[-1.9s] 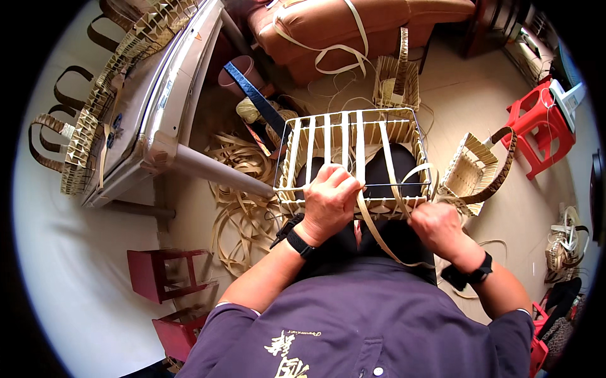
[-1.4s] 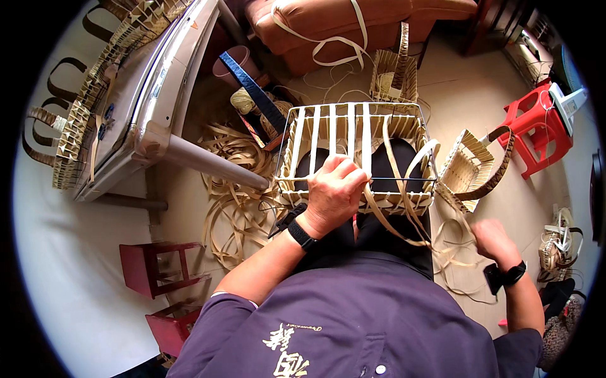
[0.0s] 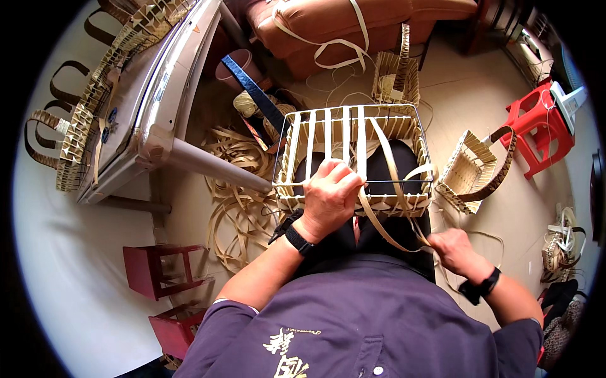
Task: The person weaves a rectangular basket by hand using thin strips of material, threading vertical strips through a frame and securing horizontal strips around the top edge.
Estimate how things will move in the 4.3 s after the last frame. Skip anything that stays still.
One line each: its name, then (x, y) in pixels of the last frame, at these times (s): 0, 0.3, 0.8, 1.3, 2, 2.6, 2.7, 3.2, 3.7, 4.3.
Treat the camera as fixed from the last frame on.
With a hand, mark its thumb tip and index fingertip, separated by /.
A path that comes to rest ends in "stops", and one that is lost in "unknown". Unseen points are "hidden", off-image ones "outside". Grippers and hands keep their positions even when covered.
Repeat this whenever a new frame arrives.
long beige weaving strip: (398, 246) (408, 258) (393, 239) (402, 242) (413, 254) (408, 245) (412, 249) (396, 236) (402, 241) (414, 245)
left hand: (365, 192)/(365, 193) (370, 191)/(373, 193) (361, 190)/(364, 192) (372, 190)/(373, 192) (377, 192)/(375, 195) (372, 192)/(369, 194) (371, 192)/(369, 194) (366, 190)/(364, 193) (373, 191)/(370, 192) (371, 193)/(372, 194)
right hand: (442, 249)/(440, 250) (505, 274)/(505, 271) (418, 232)/(419, 238) (451, 251)/(452, 233) (492, 279)/(491, 275) (477, 275)/(480, 275) (496, 279)/(497, 277) (414, 211)/(421, 222) (436, 224)/(431, 226) (503, 273)/(500, 271)

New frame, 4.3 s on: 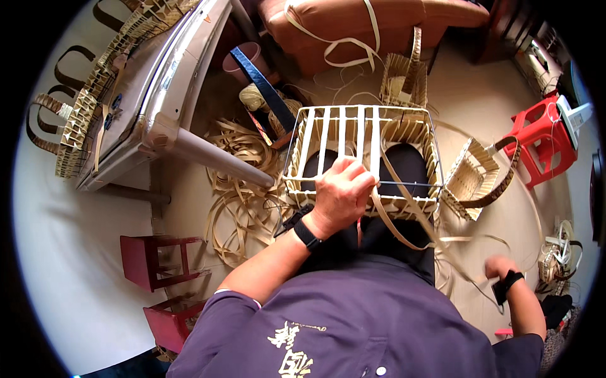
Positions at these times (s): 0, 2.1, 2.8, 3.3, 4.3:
long beige weaving strip: (412, 247) (399, 234) (387, 206) (381, 212) (401, 168)
left hand: (375, 193)/(377, 195) (377, 191)/(374, 192) (382, 191)/(383, 192) (387, 192)/(384, 192) (394, 193)/(389, 185)
right hand: (499, 279)/(496, 277) (428, 236)/(420, 233) (394, 223)/(387, 228) (390, 232)/(386, 240) (384, 136)/(377, 148)

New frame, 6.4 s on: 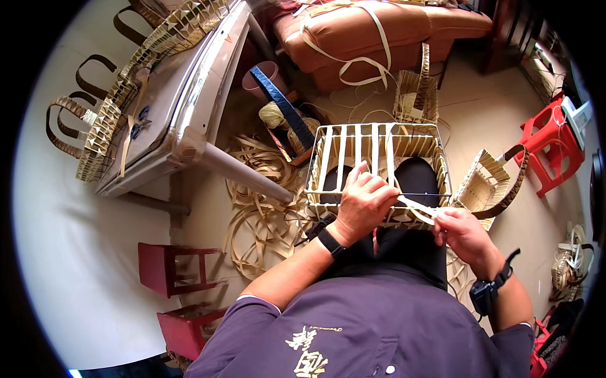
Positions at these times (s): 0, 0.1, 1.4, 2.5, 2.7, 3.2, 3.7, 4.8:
long beige weaving strip: (421, 210) (425, 210) (431, 205) (425, 233) (472, 242) (442, 236) (436, 241) (421, 217)
left hand: (404, 207)/(407, 202) (401, 204)/(401, 203) (406, 200)/(399, 203) (407, 204)/(399, 207) (406, 200)/(398, 204) (410, 201)/(403, 206) (413, 203)/(406, 206) (401, 202)/(395, 205)
right hand: (441, 217)/(440, 229) (450, 223)/(449, 233) (446, 217)/(452, 207) (450, 262)/(450, 270) (527, 316)/(529, 314) (458, 255)/(455, 266) (462, 259)/(457, 257) (434, 233)/(425, 241)

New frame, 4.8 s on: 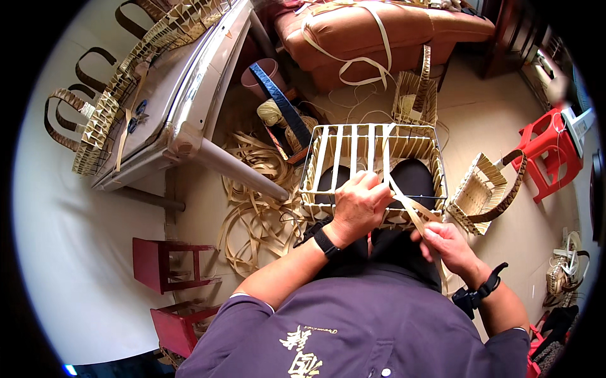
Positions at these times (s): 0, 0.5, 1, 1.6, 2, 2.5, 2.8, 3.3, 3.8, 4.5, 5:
long beige weaving strip: (417, 219) (436, 250) (424, 237) (423, 252) (434, 226) (419, 254) (413, 228) (427, 256) (425, 271) (435, 199) (420, 172)
right hand: (429, 236)/(420, 244) (489, 317)/(488, 317) (444, 266)/(446, 273) (428, 243)/(426, 238) (465, 279)/(465, 281) (450, 267)/(447, 264) (427, 248)/(425, 261) (480, 298)/(479, 298) (460, 284)/(459, 288) (464, 210)/(460, 201) (449, 151)/(452, 150)

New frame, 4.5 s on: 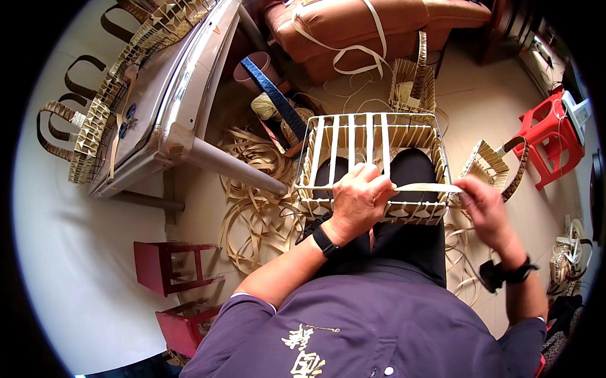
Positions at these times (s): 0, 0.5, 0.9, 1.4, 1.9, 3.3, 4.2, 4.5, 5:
long beige weaving strip: (436, 188) (419, 160) (422, 159) (400, 202) (432, 161) (435, 170) (433, 171) (446, 236) (437, 173)
left hand: (400, 199)/(394, 200) (400, 205)/(401, 196) (402, 200)/(399, 198) (392, 199)/(393, 196) (393, 201)/(404, 189) (406, 199)/(402, 199) stops
right hand: (466, 199)/(462, 190) (448, 138)/(451, 137) (427, 214)/(426, 206) (407, 213)/(409, 230) (488, 138)/(489, 153) (443, 234)/(443, 216) (435, 246)/(429, 225) (483, 283)/(488, 289) (429, 238)/(422, 222)

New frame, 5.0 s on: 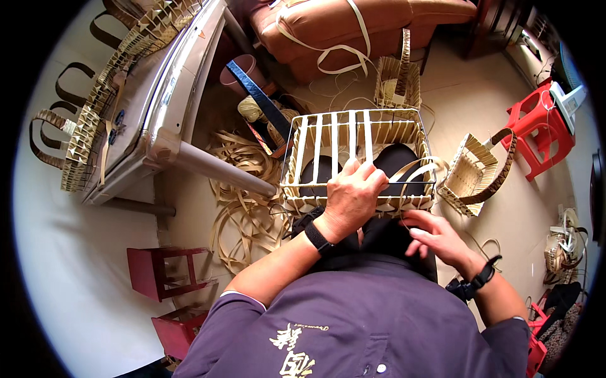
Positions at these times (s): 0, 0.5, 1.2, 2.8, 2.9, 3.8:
long beige weaving strip: (423, 168) (469, 189) (428, 175) (420, 168) (420, 169) (425, 174)
right hand: (418, 233)/(410, 218) (508, 310)/(509, 310) (489, 298)/(492, 298) (429, 250)/(418, 238) (426, 247)/(417, 233) (494, 325)/(495, 324)

